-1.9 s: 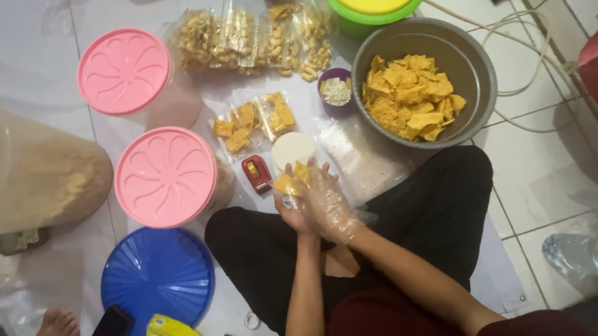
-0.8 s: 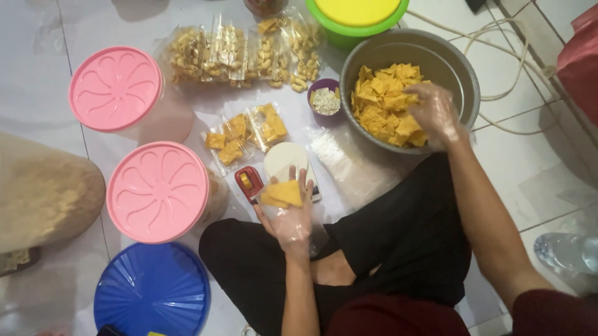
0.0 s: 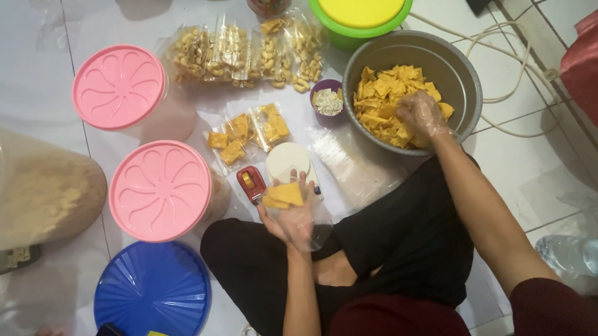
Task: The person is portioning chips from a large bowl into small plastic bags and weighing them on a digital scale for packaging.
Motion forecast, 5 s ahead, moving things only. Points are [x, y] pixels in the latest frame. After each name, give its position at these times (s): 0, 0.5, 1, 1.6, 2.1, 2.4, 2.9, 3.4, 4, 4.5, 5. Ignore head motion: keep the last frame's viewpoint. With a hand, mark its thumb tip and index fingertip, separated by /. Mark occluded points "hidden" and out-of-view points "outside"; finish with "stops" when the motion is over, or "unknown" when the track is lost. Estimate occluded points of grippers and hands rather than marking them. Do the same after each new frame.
small clear plastic bag of chips: [291, 202] [291, 201] [289, 196] [295, 192] [291, 191] [294, 189] [296, 191] [285, 173] [285, 162] stops
yellow chip: hidden hidden [341, 203] [299, 180] hidden hidden hidden hidden hidden hidden hidden
left hand: [255, 207]/[273, 178] [259, 204]/[273, 180] [260, 202]/[272, 178] [271, 201]/[278, 178] [273, 201]/[272, 178] [276, 199]/[281, 178] [277, 203]/[274, 175] [264, 187]/[249, 163] [254, 191]/[238, 172] stops
right hand: [395, 116]/[398, 108] [376, 128]/[379, 122] [352, 213]/[346, 196] [308, 190]/[308, 169] [307, 194]/[304, 176] [304, 209]/[311, 172] [349, 182]/[361, 166] [328, 168]/[328, 158] [331, 158]/[342, 152] [356, 168]/[364, 160] [342, 182]/[349, 180]

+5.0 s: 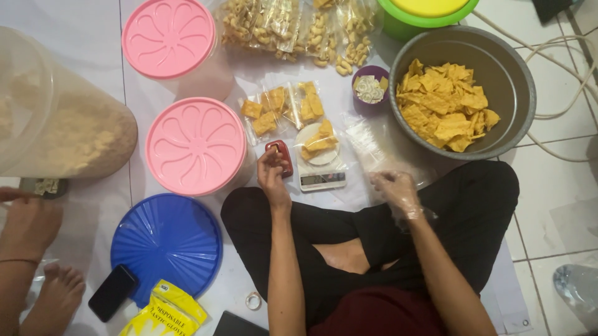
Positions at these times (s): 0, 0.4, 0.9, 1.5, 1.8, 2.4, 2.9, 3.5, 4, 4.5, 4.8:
small clear plastic bag of chips: [320, 146] [322, 148] [377, 163] [358, 164] [356, 165] [354, 165] [353, 170] stops
left hand: [281, 168]/[274, 149] [283, 166]/[276, 148] [347, 167]/[348, 166] [345, 165]/[351, 153] [346, 169]/[346, 161] [343, 168]/[348, 163] [336, 167]/[344, 159] [340, 163]/[347, 159] [341, 162]/[348, 158] [344, 165]/[346, 160] [343, 167]/[348, 161]
right hand: [373, 176]/[379, 175] [359, 163]/[362, 161] [378, 139]/[372, 136] [414, 161]/[408, 148] [425, 165]/[427, 158] [423, 164]/[411, 146] [421, 156]/[414, 152] [408, 163]/[394, 146] [415, 168]/[416, 149] [400, 160]/[409, 139] [414, 150]/[417, 149]

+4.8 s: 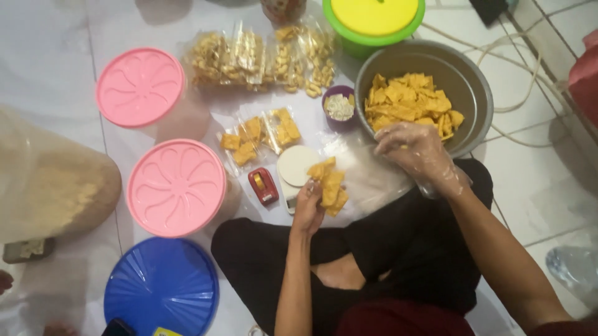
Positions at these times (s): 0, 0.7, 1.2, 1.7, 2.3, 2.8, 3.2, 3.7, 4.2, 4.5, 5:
small clear plastic bag of chips: [332, 183] [339, 185] [332, 182] [321, 177] [320, 179] [318, 177] [321, 177] [322, 179] [330, 182] [337, 186] [332, 184]
square yellow chip: hidden hidden hidden hidden hidden [393, 106] [368, 134] [354, 160] [343, 178] [347, 186] [334, 190]
left hand: [318, 182]/[323, 175] [327, 181]/[336, 181] [310, 179]/[319, 165] [297, 175]/[307, 163] [297, 176]/[305, 162] [297, 174]/[303, 158] [301, 175]/[305, 160] [305, 177]/[307, 160] [322, 195]/[315, 159] [328, 202]/[321, 160] [330, 203]/[324, 159]
right hand: [375, 157]/[376, 156] [347, 178]/[350, 171] [446, 111]/[440, 106] [396, 91]/[400, 81] [391, 128]/[395, 124] [404, 105]/[404, 94] [372, 127]/[369, 115] [361, 160]/[352, 147] [359, 170]/[349, 169] [359, 184]/[351, 176] [347, 188]/[337, 178]

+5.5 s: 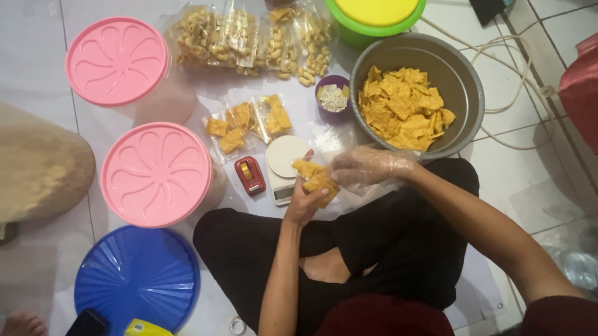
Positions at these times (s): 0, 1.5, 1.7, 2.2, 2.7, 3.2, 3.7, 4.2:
small clear plastic bag of chips: [319, 181] [284, 157] [284, 157] [284, 157] [284, 157] [284, 157] [311, 161] [313, 175]
left hand: [329, 192]/[307, 153] [258, 178]/[245, 166] [269, 145]/[268, 126] [269, 127]/[252, 115] [262, 124]/[245, 112] [267, 179]/[259, 173] [283, 162]/[289, 161] [289, 171]/[305, 156]
right hand: [339, 179]/[333, 173] [321, 155]/[325, 153] [336, 165]/[342, 155] [354, 164]/[359, 154] [352, 169]/[353, 163] [326, 166]/[333, 163] [321, 147]/[325, 146] [358, 168]/[343, 161]

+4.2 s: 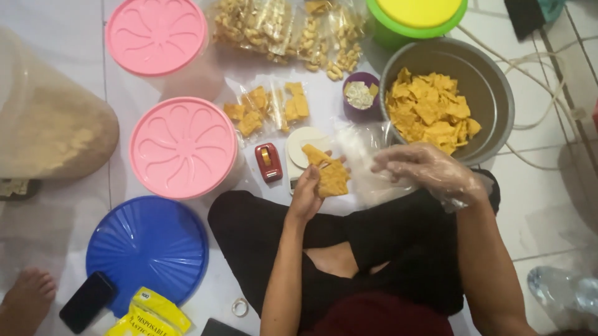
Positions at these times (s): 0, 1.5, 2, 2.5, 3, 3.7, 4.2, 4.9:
small clear plastic bag of chips: [334, 172] [320, 173] stops
yellow chip: hidden hidden hidden hidden [417, 130] [324, 157] stops
left hand: [313, 164]/[328, 152] [306, 167]/[313, 149] [304, 166]/[308, 146] [308, 167]/[313, 147] [312, 170]/[317, 148] [310, 177]/[321, 153] [308, 176]/[315, 152] [311, 174]/[315, 149]
right hand: [387, 169]/[371, 160] [461, 144]/[463, 139] [399, 109]/[398, 107] [402, 135]/[411, 131] [426, 135]/[428, 120] [413, 118]/[406, 108] [403, 109]/[402, 105] [415, 115]/[413, 112]

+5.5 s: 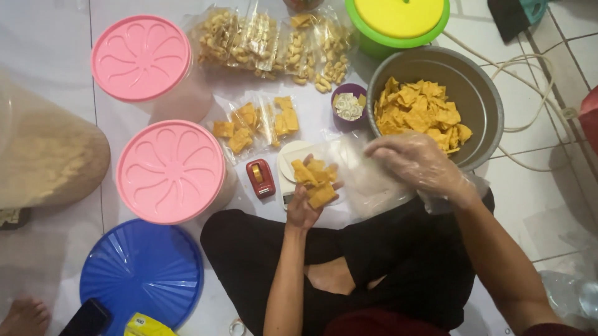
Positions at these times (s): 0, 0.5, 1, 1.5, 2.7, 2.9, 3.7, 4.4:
small clear plastic bag of chips: [317, 179] [313, 178] [331, 171] [301, 155] [301, 155] [301, 155] [337, 196] [315, 182]
left hand: [301, 187]/[307, 156] [317, 185]/[305, 160] [302, 174]/[292, 170] [259, 171]/[253, 170] [258, 170]/[252, 170] [258, 170]/[253, 170] [306, 170]/[327, 176] [283, 168]/[298, 164]
right hand: [378, 156]/[368, 152] [353, 183]/[362, 156] [343, 164]/[343, 158] [327, 173]/[334, 169] [345, 183]/[352, 184] [336, 181]/[346, 181] [345, 195]/[340, 172] [395, 94]/[395, 88]

